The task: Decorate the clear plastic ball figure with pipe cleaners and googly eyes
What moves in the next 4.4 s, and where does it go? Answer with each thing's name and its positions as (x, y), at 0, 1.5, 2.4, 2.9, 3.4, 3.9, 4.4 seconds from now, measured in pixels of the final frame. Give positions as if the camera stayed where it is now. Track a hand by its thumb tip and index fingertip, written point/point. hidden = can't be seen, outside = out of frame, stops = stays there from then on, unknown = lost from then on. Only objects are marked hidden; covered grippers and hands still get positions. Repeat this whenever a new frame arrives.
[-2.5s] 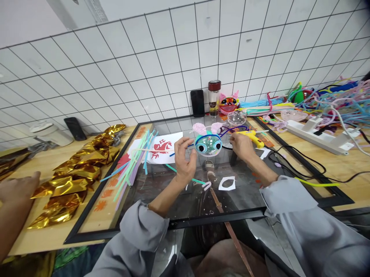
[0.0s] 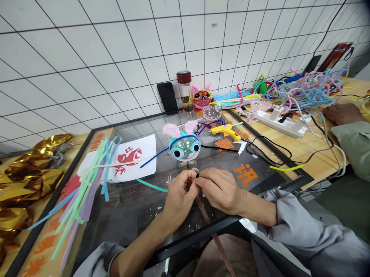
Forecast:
small black googly eye: (198, 175) (241, 160) (242, 159) hidden hidden hidden hidden
left hand: (197, 179)/(197, 184) (172, 164)/(166, 154) (174, 164)/(173, 155) (176, 161)/(174, 153) (175, 162)/(174, 154) stops
right hand: (203, 183)/(196, 184) (245, 157)/(244, 159) (244, 157)/(245, 160) unknown

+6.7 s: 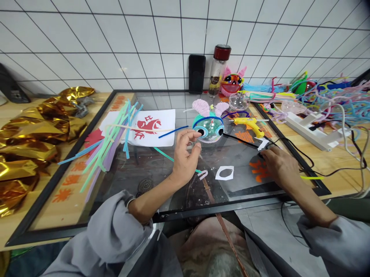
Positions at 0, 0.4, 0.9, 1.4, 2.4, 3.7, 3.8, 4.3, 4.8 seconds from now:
left hand: (197, 145)/(201, 137) (196, 144)/(199, 136) (196, 144)/(200, 136) (196, 144)/(199, 136) (196, 144)/(199, 137) (202, 146)/(211, 147) (202, 146)/(211, 148) (197, 143)/(203, 139) (197, 135)/(187, 119)
right hand: (266, 156)/(260, 156) (265, 154)/(262, 156) (258, 159)/(253, 158) (259, 159)/(251, 158) (253, 147)/(248, 151) unknown

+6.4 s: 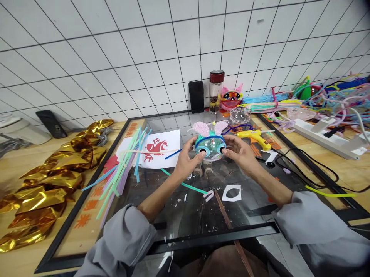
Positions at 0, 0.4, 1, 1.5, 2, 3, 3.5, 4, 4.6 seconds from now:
left hand: (205, 152)/(198, 137) (205, 152)/(198, 137) (205, 152)/(198, 137) (205, 153)/(197, 137) (205, 153)/(197, 137) (201, 155)/(196, 145) (202, 155)/(200, 152) (202, 155)/(197, 148) (203, 157)/(197, 149)
right hand: (220, 150)/(222, 139) (219, 151)/(222, 139) (220, 150)/(222, 139) (221, 150)/(223, 139) (224, 148)/(225, 138) (241, 143)/(239, 144) (239, 143)/(238, 144) (235, 145)/(234, 145) (226, 153)/(223, 145)

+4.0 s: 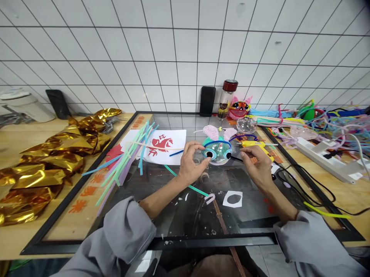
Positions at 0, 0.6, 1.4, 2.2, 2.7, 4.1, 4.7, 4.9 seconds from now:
right hand: (241, 153)/(239, 152) (230, 159)/(228, 151) (230, 160)/(228, 151) (231, 159)/(228, 152) (294, 130)/(291, 131) (292, 123)/(293, 127) (280, 172)/(274, 174) (287, 177)/(280, 178)

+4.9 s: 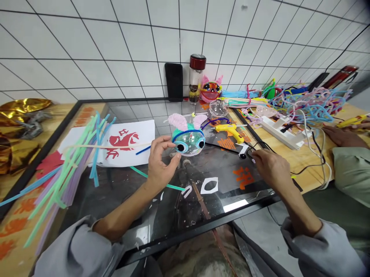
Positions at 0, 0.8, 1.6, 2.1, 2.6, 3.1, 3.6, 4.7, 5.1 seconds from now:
left hand: (177, 154)/(174, 147) (176, 153)/(175, 147) (176, 153)/(175, 147) (176, 153)/(175, 148) (176, 153)/(175, 148) (176, 153)/(175, 148) (187, 164)/(188, 161) (251, 225)/(250, 228) (254, 193)/(256, 166)
right hand: (254, 155)/(249, 156) (248, 156)/(245, 159) (249, 158)/(247, 160) (250, 161)/(250, 165) (252, 163)/(249, 167) (253, 165)/(249, 164) (253, 160)/(249, 157) (285, 159)/(279, 163) (271, 145)/(273, 143)

